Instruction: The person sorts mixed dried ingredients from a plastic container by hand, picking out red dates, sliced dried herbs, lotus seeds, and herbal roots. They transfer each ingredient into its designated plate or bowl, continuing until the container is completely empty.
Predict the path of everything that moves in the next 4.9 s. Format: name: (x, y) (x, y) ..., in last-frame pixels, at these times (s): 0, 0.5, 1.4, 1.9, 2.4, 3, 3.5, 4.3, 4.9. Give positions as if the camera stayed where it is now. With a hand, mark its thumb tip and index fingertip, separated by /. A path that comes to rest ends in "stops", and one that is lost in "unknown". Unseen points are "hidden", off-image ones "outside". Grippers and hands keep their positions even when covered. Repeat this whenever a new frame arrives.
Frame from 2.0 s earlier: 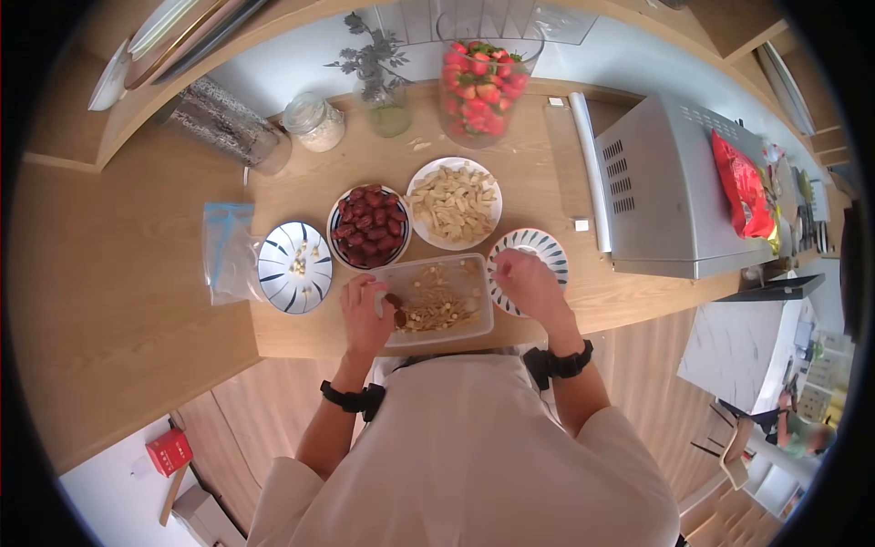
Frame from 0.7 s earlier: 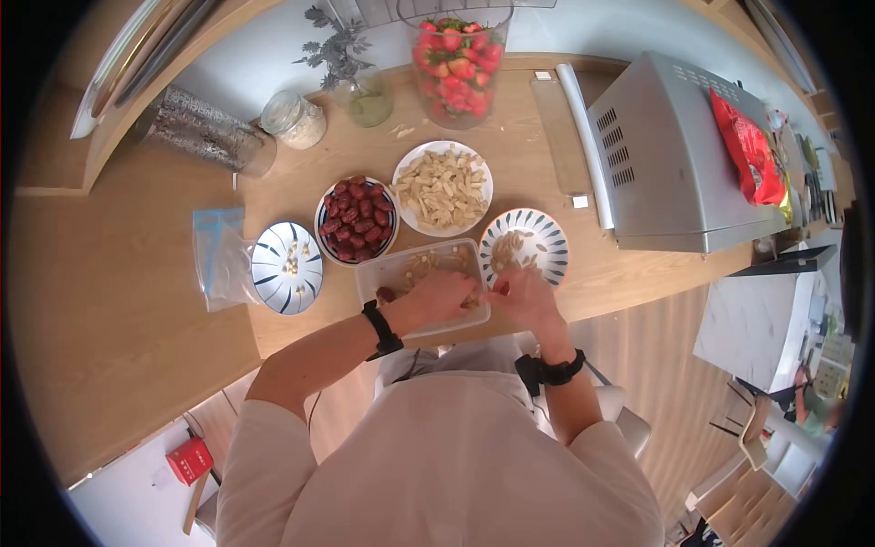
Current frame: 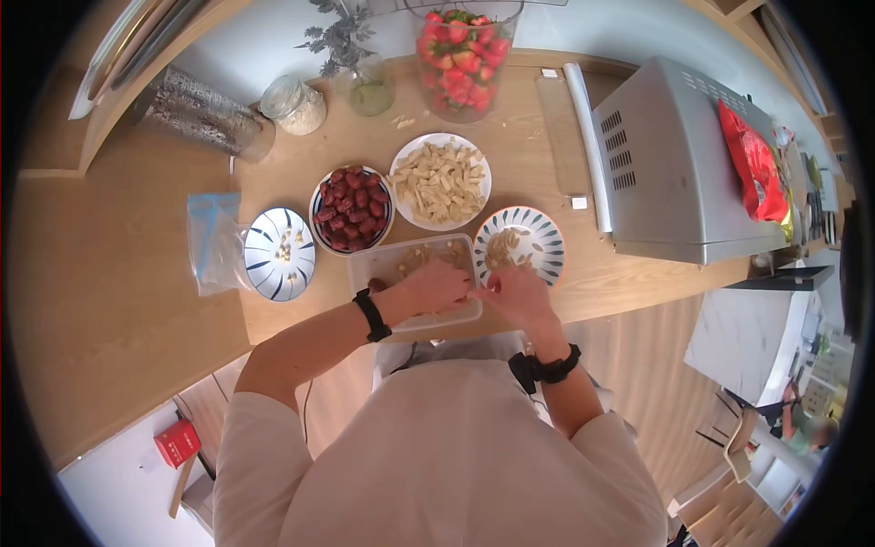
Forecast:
pale dried herb slice: hidden hidden (451, 273) (433, 178) hidden hidden hidden hidden hidden
left hand: (464, 302)/(457, 291) (456, 300)/(459, 297) (446, 282)/(446, 272) (432, 188)/(429, 180) (412, 216)/(417, 205) (409, 301)/(407, 299) (421, 300)/(423, 295) (399, 304)/(401, 299) (411, 310)/(406, 304)

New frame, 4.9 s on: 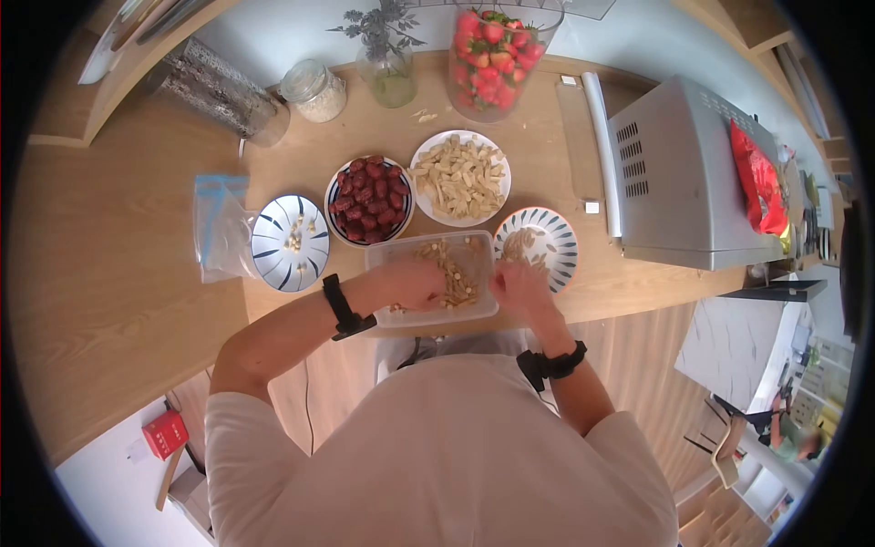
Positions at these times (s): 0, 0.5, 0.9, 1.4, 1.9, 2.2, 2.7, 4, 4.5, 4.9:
left hand: (428, 305)/(423, 298) (461, 167)/(449, 163) (460, 241)/(461, 226) (444, 270)/(456, 262) (446, 269)/(453, 265) (455, 291)/(457, 287) (467, 301)/(461, 299) (438, 170)/(440, 155) (357, 277)/(352, 267) (375, 267)/(364, 248)
right hand: (492, 278)/(501, 282) (492, 280)/(500, 282) (493, 280)/(501, 281) (493, 278)/(501, 281) (493, 279)/(501, 282) (493, 279)/(501, 282) (493, 278)/(499, 281) (491, 280)/(500, 280) (468, 282)/(461, 268) (426, 286)/(412, 264)

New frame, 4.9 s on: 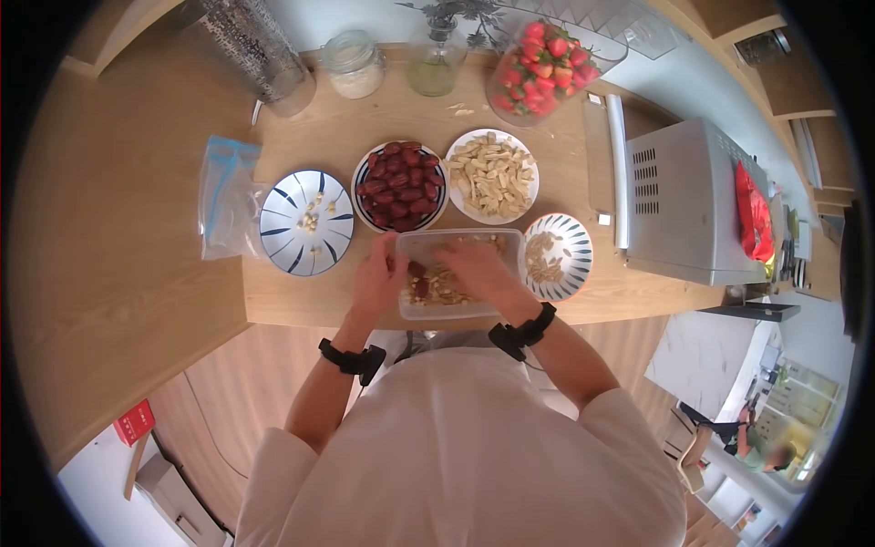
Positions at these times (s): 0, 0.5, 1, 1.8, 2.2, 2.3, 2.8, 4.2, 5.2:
clear rectangular plastic container: (461, 273) (459, 275) (458, 274) (461, 273) (461, 272) (460, 272) (466, 273) (483, 276) (479, 279)
left hand: (405, 256)/(393, 236) (405, 254)/(396, 235) (406, 255)/(396, 236) (406, 254)/(398, 234) (406, 254)/(398, 234) (405, 254)/(398, 234) (404, 253)/(398, 235) (422, 251)/(426, 230) (420, 251)/(423, 230)
right hand: (453, 280)/(440, 257) (443, 275)/(436, 268) (508, 280)/(501, 264) (483, 259)/(486, 254) (485, 262)/(486, 259) (482, 264)/(481, 259) (551, 250)/(551, 248) (476, 278)/(463, 266) (463, 278)/(465, 276)

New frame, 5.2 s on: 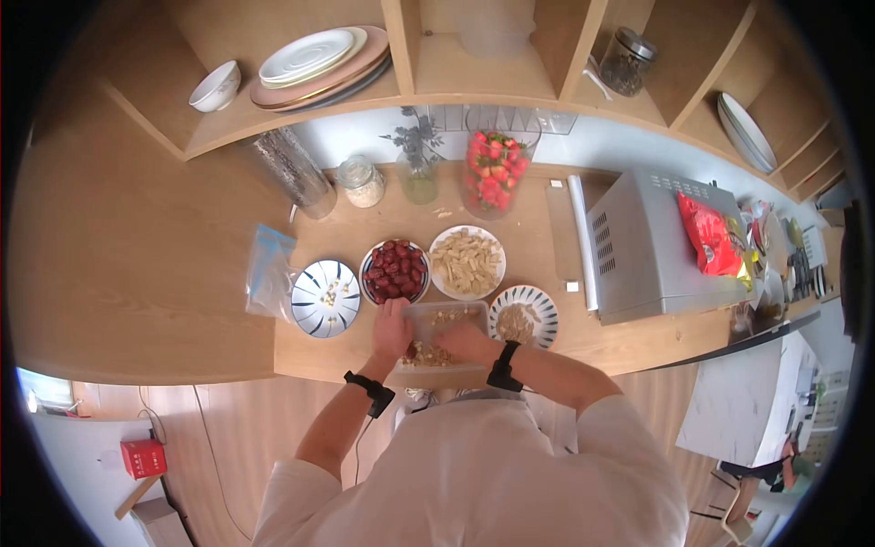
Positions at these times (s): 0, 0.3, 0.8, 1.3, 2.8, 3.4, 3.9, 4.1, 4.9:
clear rectangular plastic container: (446, 336) (446, 337) (449, 335) (426, 349) (428, 339) (430, 339) (423, 337) (424, 337) (431, 341)
left hand: (405, 319)/(406, 302) (405, 321)/(406, 303) (410, 323)/(409, 310) (389, 347)/(384, 322) (390, 334)/(383, 309) stops
right hand: (443, 344)/(446, 343) (448, 334)/(444, 323) (485, 313)/(492, 302) (507, 317)/(519, 301) (462, 347)/(463, 345) (436, 348)/(446, 334) (420, 357)/(425, 347) (418, 357)/(420, 353) (516, 318)/(516, 315)

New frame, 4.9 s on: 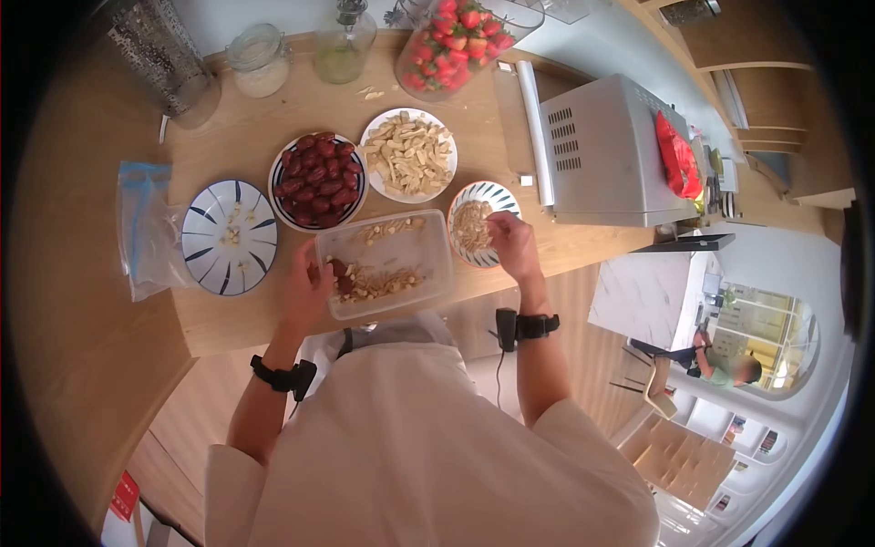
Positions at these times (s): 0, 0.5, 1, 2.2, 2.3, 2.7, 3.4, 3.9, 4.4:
pinch of thin tan herbal roots: (489, 226) (463, 217) hidden hidden hidden hidden hidden hidden hidden
pinch of thin tan herbal roots: hidden hidden hidden hidden hidden (377, 279) (428, 243) (500, 227) hidden
right hand: (487, 223)/(486, 219) (461, 225)/(461, 218) (383, 285)/(364, 254) (371, 295)/(360, 277) (372, 296)/(360, 280) (378, 284)/(372, 276) (426, 253)/(421, 243) (498, 235)/(497, 217) (416, 267)/(406, 254)

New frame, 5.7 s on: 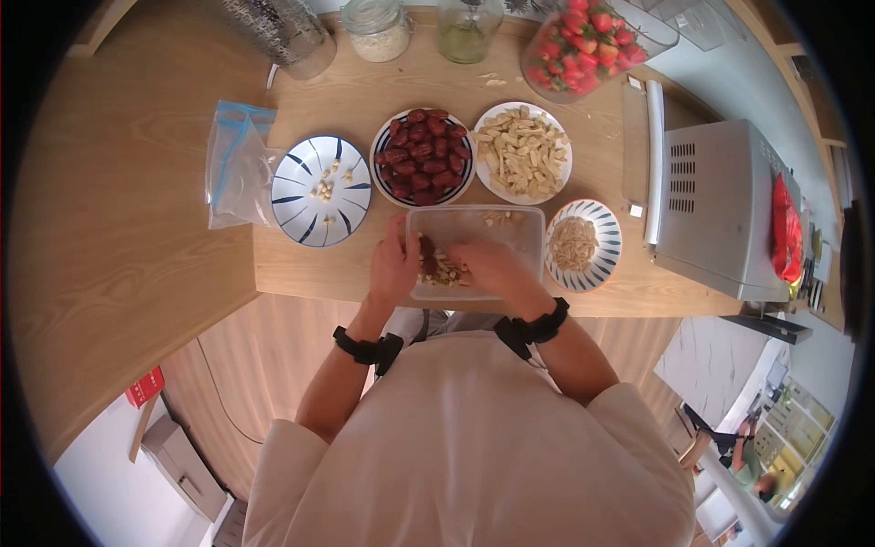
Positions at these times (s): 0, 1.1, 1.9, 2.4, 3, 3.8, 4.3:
pinch of thin tan herbal roots: hidden hidden hidden (483, 260) (579, 252) hidden hidden
right hand: (466, 269)/(453, 249) (463, 274)/(455, 272) (462, 292)/(459, 286) (484, 262)/(481, 260) (583, 248)/(579, 242) (525, 267)/(517, 255) (472, 271)/(459, 260)

